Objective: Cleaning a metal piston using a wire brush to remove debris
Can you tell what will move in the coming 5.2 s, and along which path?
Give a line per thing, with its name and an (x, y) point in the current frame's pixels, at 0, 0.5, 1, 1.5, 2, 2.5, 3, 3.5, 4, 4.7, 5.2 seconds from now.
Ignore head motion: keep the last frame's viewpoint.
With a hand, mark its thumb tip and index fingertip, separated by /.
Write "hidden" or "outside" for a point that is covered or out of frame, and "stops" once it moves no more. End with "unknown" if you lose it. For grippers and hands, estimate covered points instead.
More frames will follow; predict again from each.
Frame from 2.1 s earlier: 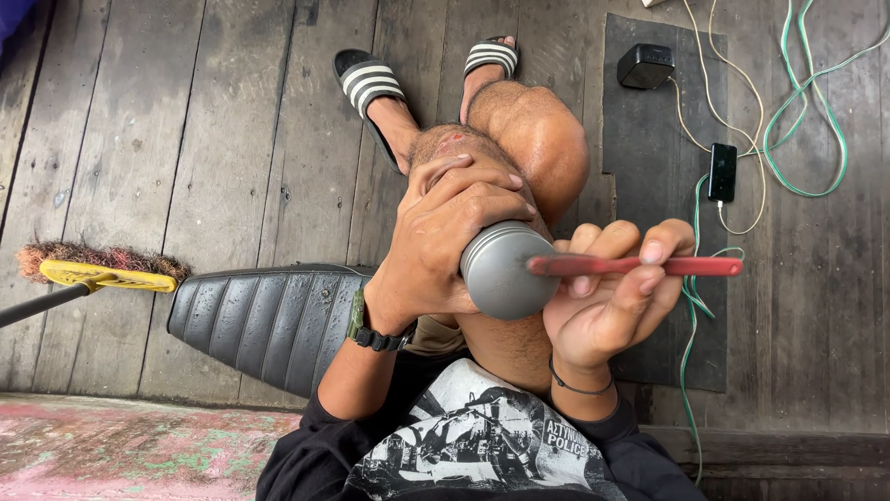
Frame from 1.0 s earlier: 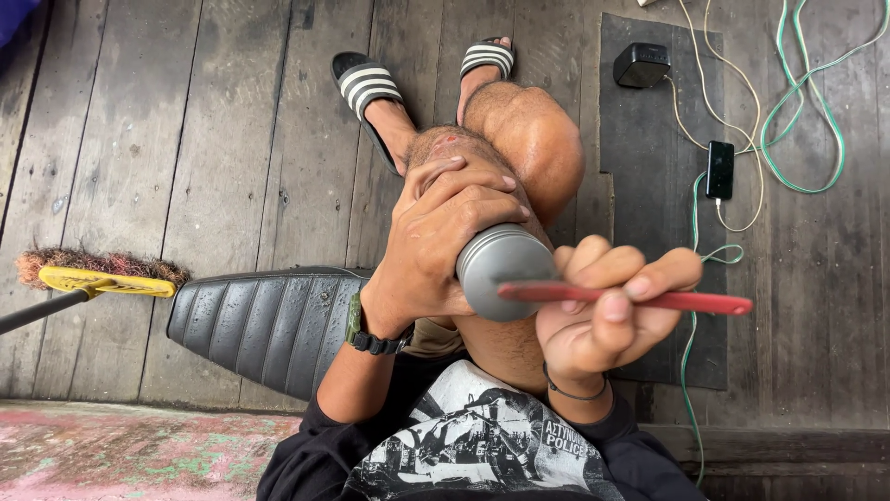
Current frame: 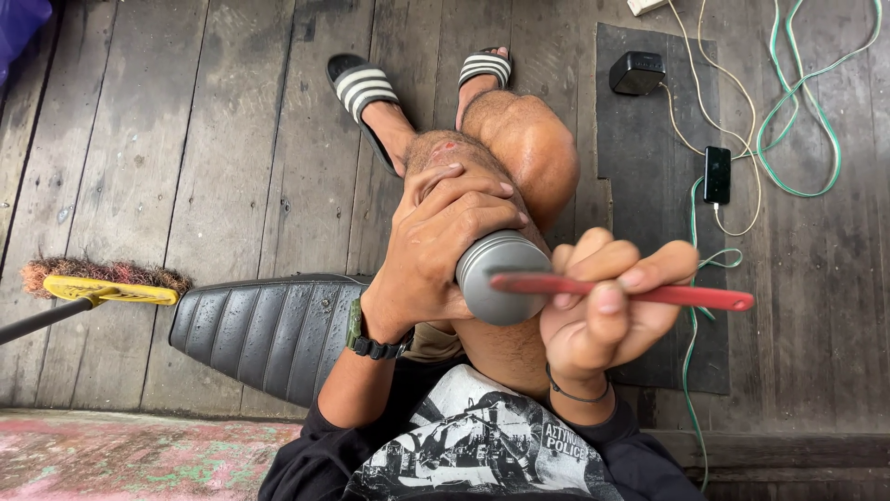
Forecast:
red-handled wire brush: (622, 291) (627, 288) (605, 298) (635, 272) (665, 169) (647, 211) (631, 229) (643, 235) (654, 232) (657, 238) (670, 243)
right hand: (600, 286)/(630, 279) (606, 279)/(637, 275) (571, 295)/(610, 288) (610, 267)/(644, 260) (647, 160)/(656, 155) (633, 213)/(679, 166) (604, 232)/(656, 204) (614, 237)/(671, 212) (625, 228)/(683, 210) (631, 234)/(688, 215) (642, 239)/(700, 220)

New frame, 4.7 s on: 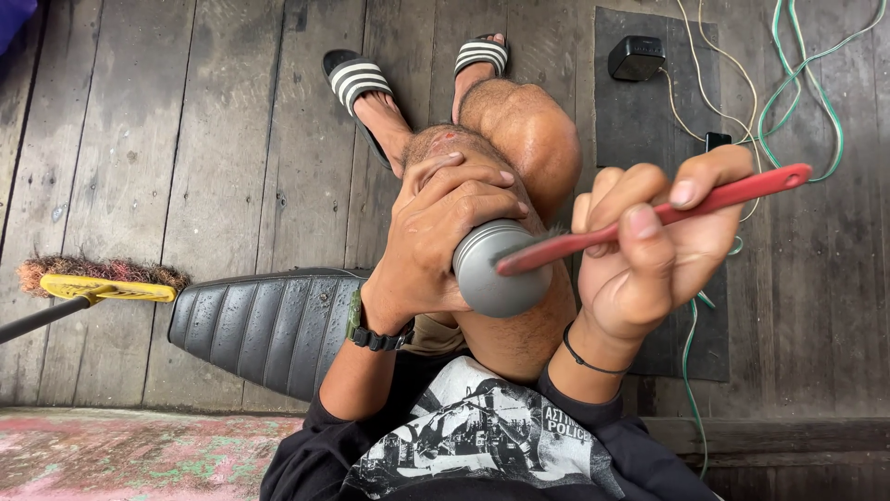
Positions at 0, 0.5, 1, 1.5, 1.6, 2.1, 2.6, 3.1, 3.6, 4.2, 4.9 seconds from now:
red-handled wire brush: (654, 217) (667, 222) (642, 231) (617, 241) (644, 226) (660, 218) (634, 233) (636, 236) (639, 235) (635, 241) (633, 243)
right hand: (627, 214)/(684, 192) (639, 219)/(697, 197) (605, 239)/(663, 212) (580, 259)/(631, 228) (615, 230)/(665, 206) (638, 218)/(689, 197) (607, 244)/(655, 211) (607, 245)/(659, 217) (611, 248)/(661, 217) (610, 247)/(662, 218) (604, 255)/(655, 223)

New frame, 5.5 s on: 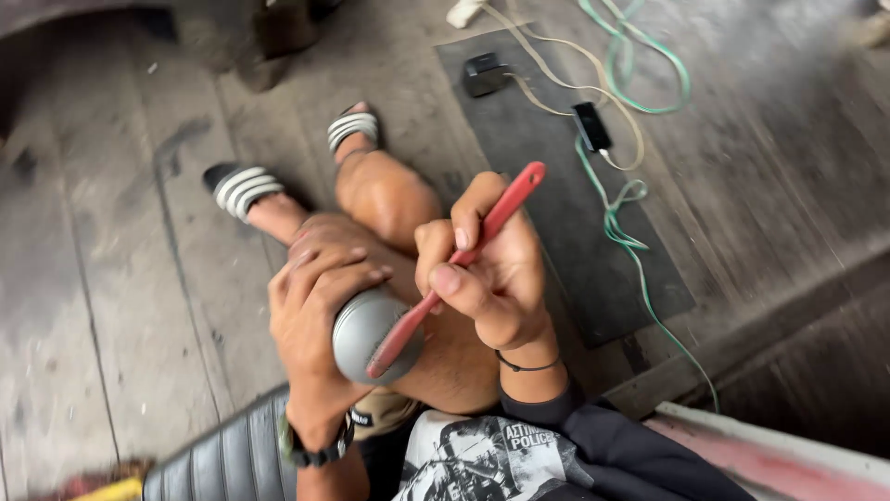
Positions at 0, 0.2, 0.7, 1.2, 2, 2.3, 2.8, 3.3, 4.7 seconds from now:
gray metal piston: (377, 335) (432, 333) (630, 316) (654, 335) (647, 388) (662, 415) (584, 397) (626, 399) (478, 384)
red-handled wire brush: (458, 264) (543, 274) (778, 274) (832, 302) outside (873, 377) (756, 339) (754, 399) (656, 332)
left hand: (421, 328)/(385, 278) (475, 329)/(442, 268) (677, 326)/(658, 262) (694, 361)/(689, 280) (702, 387)/(672, 324) (709, 421)/(664, 353) (605, 365)/(592, 330) (619, 376)/(622, 318) (505, 375)/(475, 315)
right hand: (440, 283)/(468, 243) (528, 287)/(559, 247) (767, 272)/(804, 253) (831, 293)/(867, 288) (885, 357)/outside (871, 376)/outside (758, 342)/(791, 314) (808, 387)/(790, 364) (657, 324)/(688, 314)

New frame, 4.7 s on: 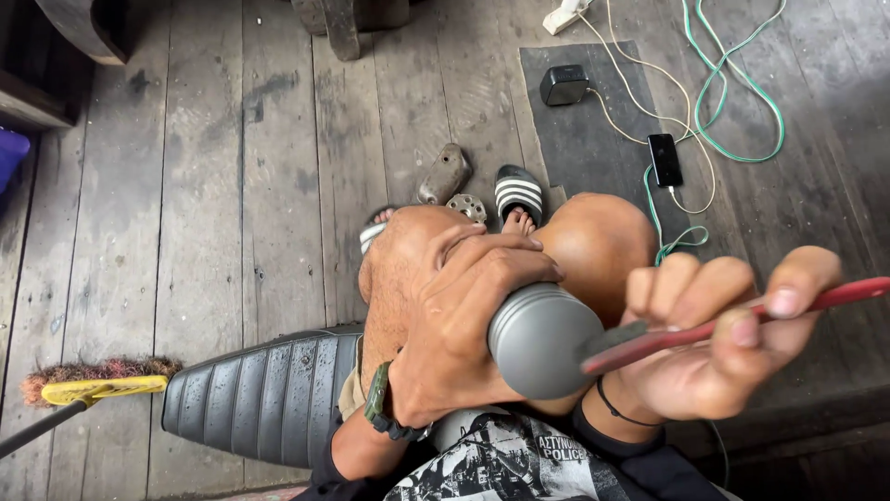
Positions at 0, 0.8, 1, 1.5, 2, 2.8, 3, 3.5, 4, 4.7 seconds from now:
gray metal piston: (545, 341) (514, 323) (515, 291) (502, 275) stops
red-handled wire brush: (737, 320) (704, 315) (662, 290) (638, 271) (619, 269) (616, 273) (625, 264) (630, 262) (643, 251) (630, 256)
left hand: (569, 342)/(557, 274) (560, 339)/(525, 267) (557, 309)/(519, 241) (538, 284)/(499, 225) (533, 281)/(491, 224) (539, 286)/(497, 224) (530, 277)/(497, 224) (538, 281)/(499, 226) (536, 278)/(499, 223) (533, 273)/(499, 225)
right hand: (740, 313)/(776, 307) (703, 313)/(746, 293) (638, 296)/(684, 277) (621, 266)/(664, 251) (593, 271)/(641, 255) (590, 271)/(640, 254) (601, 258)/(649, 246) (609, 259)/(656, 239) (628, 243)/(671, 231) (613, 254)/(657, 236)

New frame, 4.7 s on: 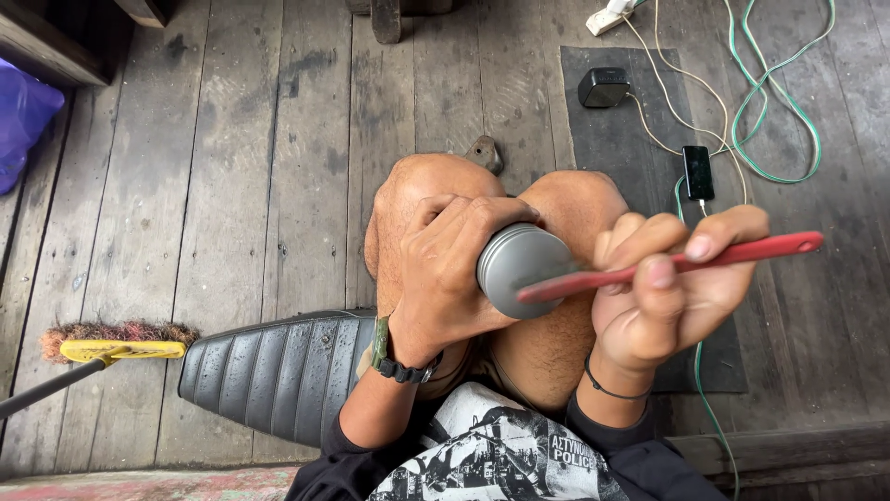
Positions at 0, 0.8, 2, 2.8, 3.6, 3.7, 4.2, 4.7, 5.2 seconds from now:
red-handled wire brush: (669, 264) (663, 271) (686, 258) (698, 254) (685, 260) (673, 269) (679, 260) (666, 253) (658, 266)
right hand: (652, 260)/(700, 247) (639, 266)/(688, 256) (675, 246)/(716, 239) (690, 244)/(727, 240) (668, 251)/(713, 244) (650, 263)/(699, 257) (661, 249)/(707, 245) (649, 246)/(693, 236) (636, 260)/(687, 253)

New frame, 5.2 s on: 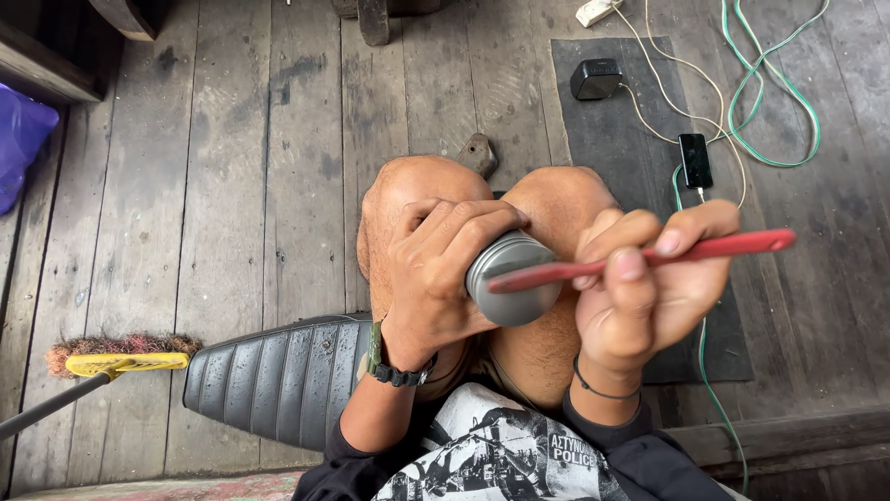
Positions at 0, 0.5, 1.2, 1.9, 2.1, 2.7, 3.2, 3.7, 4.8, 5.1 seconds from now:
gray metal piston: (513, 280) (516, 282) (516, 281) (509, 279) (510, 279) (511, 278) (512, 280) (510, 276) (500, 273) (494, 270)
red-handled wire brush: (641, 259) (638, 270) (677, 258) (639, 282) (656, 272) (629, 281) (666, 255) (670, 257) (661, 257) (658, 248)
left hand: (536, 279)/(522, 218) (535, 275)/(526, 224) (534, 275)/(524, 223) (546, 282)/(519, 221) (541, 277)/(519, 223) (552, 281)/(516, 221) (537, 271)/(519, 224) (537, 270)/(519, 223) (536, 270)/(516, 214) (527, 259)/(513, 212)
right hand: (618, 254)/(671, 244) (613, 266)/(666, 257) (666, 246)/(709, 240) (614, 271)/(667, 265) (635, 266)/(681, 257) (599, 277)/(654, 268) (653, 244)/(699, 235) (652, 247)/(702, 241) (631, 250)/(679, 243) (632, 239)/(683, 237)

